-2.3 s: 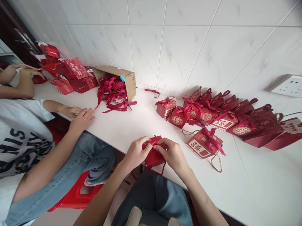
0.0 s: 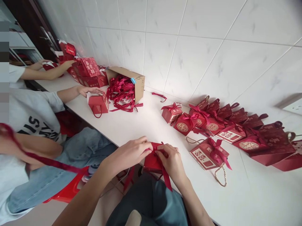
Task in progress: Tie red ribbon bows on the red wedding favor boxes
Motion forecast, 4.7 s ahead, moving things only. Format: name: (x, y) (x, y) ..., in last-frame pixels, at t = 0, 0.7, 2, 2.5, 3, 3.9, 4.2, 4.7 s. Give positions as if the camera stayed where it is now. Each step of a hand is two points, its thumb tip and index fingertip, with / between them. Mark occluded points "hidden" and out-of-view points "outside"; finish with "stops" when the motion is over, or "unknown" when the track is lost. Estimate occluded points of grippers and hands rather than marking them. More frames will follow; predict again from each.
red wedding favor box: (153, 159) (154, 163) (157, 162) (158, 161) (158, 161) (159, 159) stops
red satin ribbon: (155, 149) (156, 151) (157, 150) (158, 148) (159, 154) (159, 154) (160, 155) (159, 157)
left hand: (149, 150)/(149, 157) (157, 144)/(156, 145) (155, 153)/(157, 154) (158, 151)/(159, 157) (156, 147)/(158, 157) (151, 153)/(152, 154) (151, 156)/(151, 159) (152, 155)/(152, 158)
right hand: (158, 149)/(154, 151) (157, 152)/(153, 156) (161, 153)/(159, 151) (163, 151)/(159, 147) (160, 157)/(160, 157) (171, 160)/(163, 156) (175, 163)/(167, 157) (176, 166)/(171, 161)

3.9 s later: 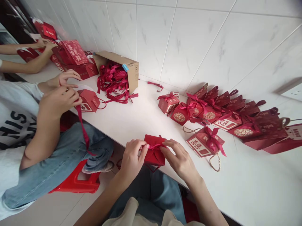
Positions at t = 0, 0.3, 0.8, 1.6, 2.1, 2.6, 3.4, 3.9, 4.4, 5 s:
red satin ribbon: (155, 146) (156, 147) (155, 149) (156, 149) (156, 149) (159, 149) (160, 149) (154, 147) (159, 149) (160, 147)
left hand: (146, 145)/(147, 147) (146, 148)/(147, 152) (147, 147)/(148, 151) (147, 146)/(147, 151) (148, 146)/(146, 152) (148, 144)/(147, 151) (146, 145)/(145, 152) (146, 148)/(146, 148) (148, 149)/(158, 149) (148, 150)/(160, 148)
right hand: (167, 152)/(159, 148) (171, 154)/(162, 149) (172, 157)/(166, 153) (167, 135)/(170, 140) (161, 156)/(164, 162) (167, 153)/(169, 159) (175, 144)/(176, 150) (152, 140)/(151, 142) (172, 135)/(170, 140) (165, 133)/(167, 135)

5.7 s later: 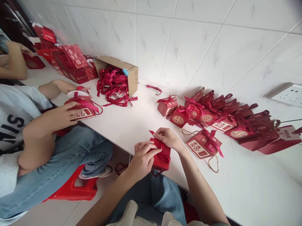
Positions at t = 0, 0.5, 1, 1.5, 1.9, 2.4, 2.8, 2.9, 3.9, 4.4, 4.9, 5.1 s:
red wedding favor box: (160, 156) (161, 155) (161, 155) (158, 153) (158, 153) (159, 154) (159, 153) (159, 153) (158, 157) (162, 150) stops
red satin ribbon: (160, 150) (162, 149) (161, 148) (158, 149) (158, 150) (159, 152) (160, 151) (160, 151) (160, 154) (165, 146) stops
left hand: (150, 154)/(163, 151) (150, 153)/(163, 150) (150, 153)/(163, 149) (149, 150)/(150, 143) (151, 149)/(145, 156) (150, 148)/(145, 156) (148, 141)/(147, 143) (149, 139)/(147, 141) (156, 139)/(155, 137) (159, 161)/(156, 163) (159, 143)/(163, 145) (164, 142)/(167, 142)
right hand: (153, 134)/(155, 138) (168, 147)/(175, 157) (168, 159)/(165, 154) (168, 153)/(169, 151) (170, 151)/(171, 151) (172, 152)/(175, 153) (169, 137)/(167, 143) (167, 136)/(166, 142) (173, 132)/(171, 136) (178, 153)/(184, 142) (177, 156)/(176, 165) (168, 161)/(170, 172)

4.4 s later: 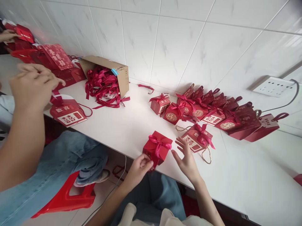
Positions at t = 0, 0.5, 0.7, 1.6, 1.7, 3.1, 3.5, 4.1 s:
left hand: (154, 160)/(151, 162) (152, 142)/(156, 144) (158, 141)/(161, 141) (154, 141)/(155, 143) (154, 141)/(155, 143) (156, 145)/(157, 143) (157, 145)/(157, 144) (157, 142)/(157, 142)
right hand: (173, 150)/(177, 138) (171, 153)/(171, 162) (163, 159)/(166, 170) stops

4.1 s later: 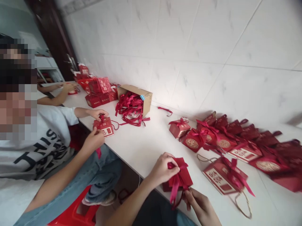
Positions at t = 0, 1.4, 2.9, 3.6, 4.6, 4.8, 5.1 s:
red wedding favor box: (177, 176) (177, 174) (179, 175) (179, 175) (174, 171) (170, 169) (169, 170)
red satin ribbon: (178, 169) (180, 168) (181, 169) (181, 171) (176, 167) (171, 165) (171, 164)
left hand: (179, 169)/(179, 169) (168, 163)/(165, 170) (170, 163)/(167, 168) (167, 163)/(165, 165) (166, 161)/(161, 168) (162, 159)/(157, 166) (164, 174)/(154, 178)
right hand: (184, 191)/(187, 210) (190, 163)/(189, 171) (197, 206)/(195, 189) (181, 188)/(188, 159) (175, 183)/(185, 158) (171, 181)/(180, 156) (190, 181)/(188, 170)

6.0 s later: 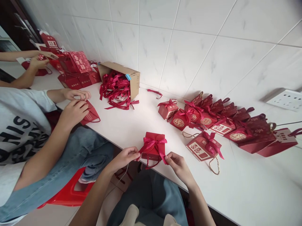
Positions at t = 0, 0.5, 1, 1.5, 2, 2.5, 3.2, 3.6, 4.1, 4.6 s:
red wedding favor box: (154, 147) (153, 147) (153, 147) (154, 148) (157, 148) (157, 147) (141, 143) (144, 159) (156, 167) (154, 160)
red satin ribbon: (155, 142) (155, 141) (156, 141) (156, 142) (159, 143) (159, 143) (146, 148) (151, 167) (164, 179) (161, 171)
left hand: (142, 153)/(139, 159) (144, 139)/(141, 146) (144, 137)/(140, 146) (151, 141)/(146, 145) (151, 141)/(148, 144) (149, 138)/(148, 140) (144, 165)/(148, 169) (149, 195)/(153, 201) (163, 211)/(168, 221) (160, 205)/(167, 210)
right hand: (165, 156)/(166, 163) (171, 156)/(173, 146) (203, 144)/(201, 123) (156, 157)/(169, 136) (156, 155)/(166, 136) (158, 157)/(168, 134) (141, 163)/(168, 128) (145, 179)/(183, 145) (154, 186)/(199, 156) (155, 180)/(193, 148)

